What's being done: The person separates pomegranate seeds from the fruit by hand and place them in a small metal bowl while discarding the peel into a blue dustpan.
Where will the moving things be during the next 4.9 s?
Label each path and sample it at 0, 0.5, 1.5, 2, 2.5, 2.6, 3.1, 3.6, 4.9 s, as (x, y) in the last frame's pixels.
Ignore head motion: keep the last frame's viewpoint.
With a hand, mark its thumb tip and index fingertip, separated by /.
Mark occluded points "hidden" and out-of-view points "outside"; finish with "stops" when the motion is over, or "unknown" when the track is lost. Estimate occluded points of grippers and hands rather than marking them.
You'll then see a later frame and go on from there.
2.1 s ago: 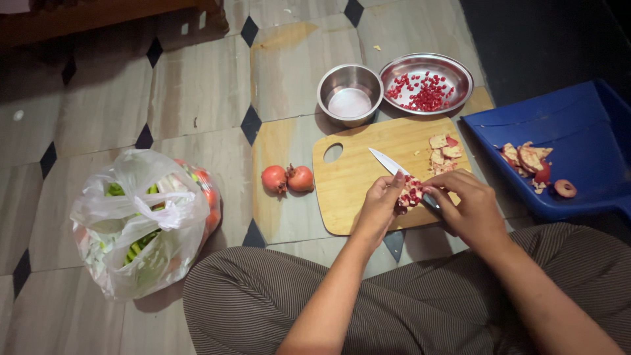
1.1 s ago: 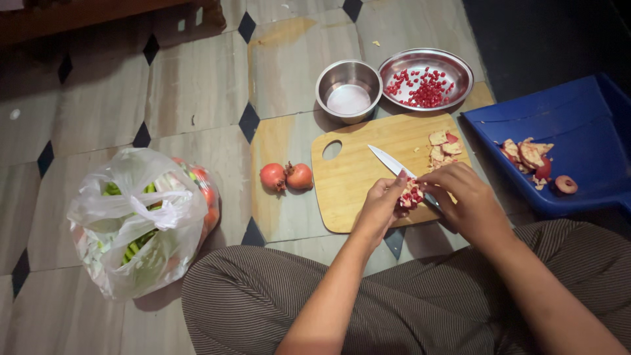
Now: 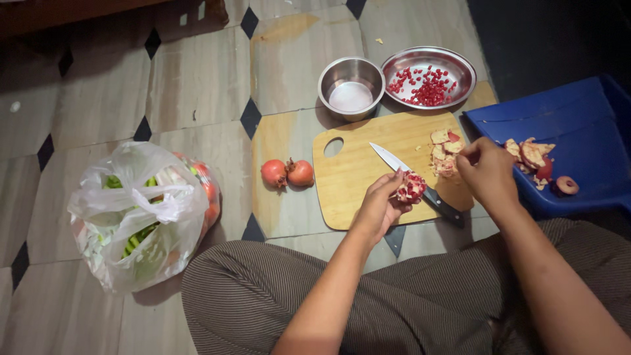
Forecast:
partly peeled pomegranate piece: (411, 187) (407, 183) (403, 177) (404, 178) (401, 178) (401, 178) (396, 177) (396, 177) (402, 173)
left hand: (397, 172)/(407, 177) (393, 175)/(406, 172) (385, 167)/(406, 178) (387, 167)/(404, 178) (383, 166)/(405, 177) (383, 168)/(405, 178) (378, 167)/(402, 175) (377, 166)/(405, 178) (397, 173)/(394, 160)
right hand: (460, 154)/(466, 152) (457, 167)/(454, 156) (432, 171)/(431, 161) (422, 178)/(422, 169) (430, 169)/(431, 166) (442, 161)/(446, 158) (450, 169)/(449, 157) (414, 182)/(412, 164) (419, 178)/(418, 166)

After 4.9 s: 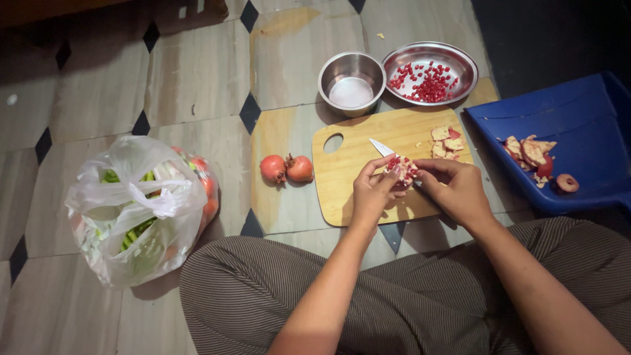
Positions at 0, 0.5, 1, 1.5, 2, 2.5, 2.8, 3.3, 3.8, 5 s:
left hand: (396, 170)/(394, 158) (398, 172)/(396, 157) (403, 173)/(400, 158) (400, 173)/(397, 157) (391, 171)/(389, 160) (395, 172)/(392, 162) (391, 170)/(393, 162) (383, 171)/(393, 162) (398, 169)/(399, 158) (394, 169)/(394, 156)
right hand: (419, 176)/(417, 164) (425, 174)/(418, 165) (422, 176)/(416, 171) (424, 179)/(416, 172) (427, 171)/(417, 170) (420, 175)/(420, 172) (428, 174)/(421, 173) (433, 165)/(421, 168) (425, 172)/(419, 171) (427, 169)/(419, 167)

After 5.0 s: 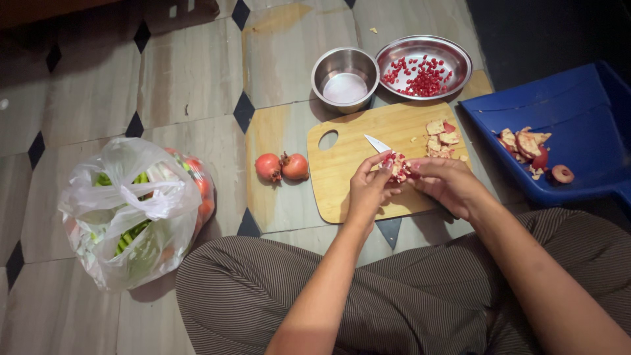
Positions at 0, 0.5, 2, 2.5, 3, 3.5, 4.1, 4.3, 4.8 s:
left hand: (389, 166)/(389, 153) (400, 167)/(397, 150) (392, 164)/(390, 152) (400, 169)/(396, 153) (406, 174)/(401, 154) (402, 173)/(398, 155) (398, 169)/(395, 153) (402, 172)/(399, 155) (397, 169)/(395, 153)

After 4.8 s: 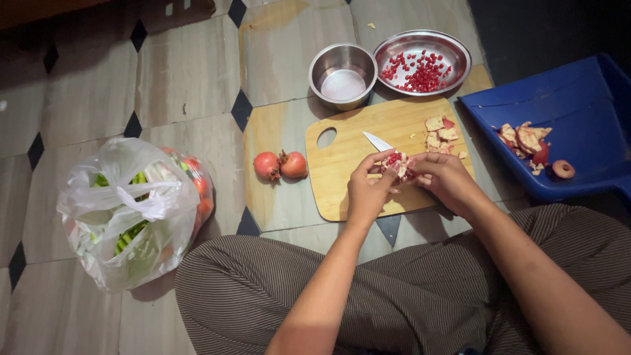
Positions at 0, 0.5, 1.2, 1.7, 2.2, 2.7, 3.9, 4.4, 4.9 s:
left hand: (395, 167)/(393, 151) (401, 169)/(397, 152) (378, 160)/(379, 151) (392, 164)/(388, 151) (386, 165)/(384, 154) (394, 166)/(388, 153) (377, 166)/(383, 156) (388, 165)/(386, 156) (390, 166)/(388, 156)

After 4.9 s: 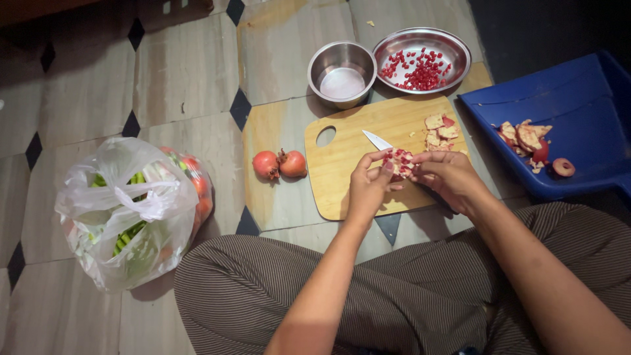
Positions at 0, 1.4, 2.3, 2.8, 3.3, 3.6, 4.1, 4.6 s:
left hand: (390, 165)/(389, 154) (383, 164)/(385, 165) (392, 162)/(384, 157) (385, 162)/(382, 159) (382, 163)/(383, 162) (376, 160)/(379, 163) (383, 160)/(381, 165) (386, 161)/(380, 163)
right hand: (420, 165)/(416, 161) (408, 173)/(405, 165) (423, 149)/(414, 158) (420, 160)/(412, 160) (417, 162)/(409, 164) (414, 164)/(405, 162) (413, 166)/(409, 170) (423, 154)/(415, 161)

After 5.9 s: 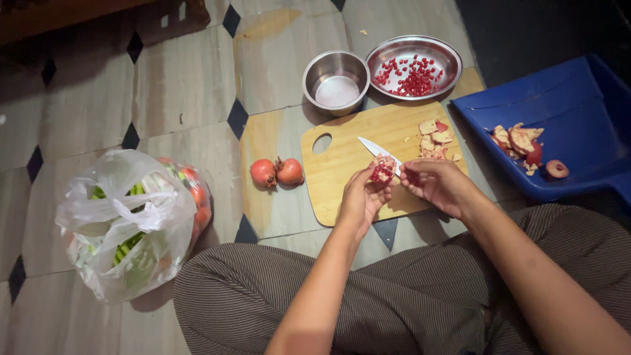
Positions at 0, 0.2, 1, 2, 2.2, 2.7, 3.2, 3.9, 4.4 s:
partly peeled pomegranate piece: (384, 170) (385, 172) (382, 173) (386, 171) (388, 170) (398, 174) stops
handful of red pomegranate seeds: (413, 178) (413, 178) (441, 88) hidden hidden hidden hidden hidden hidden
left hand: (369, 168)/(379, 167) (370, 167)/(386, 170) (378, 172)/(372, 168) (388, 178)/(384, 163) (390, 181)/(383, 165) (382, 174)/(391, 173) (380, 171)/(391, 170) (386, 171)/(389, 172) (392, 172)/(386, 172)
right hand: (414, 163)/(406, 166) (414, 166)/(404, 166) (474, 68)/(445, 80) (441, 158)/(434, 149) (421, 182)/(416, 167) (407, 184)/(401, 157) (417, 169)/(409, 155) (413, 178)/(408, 165) (414, 177)/(406, 167)

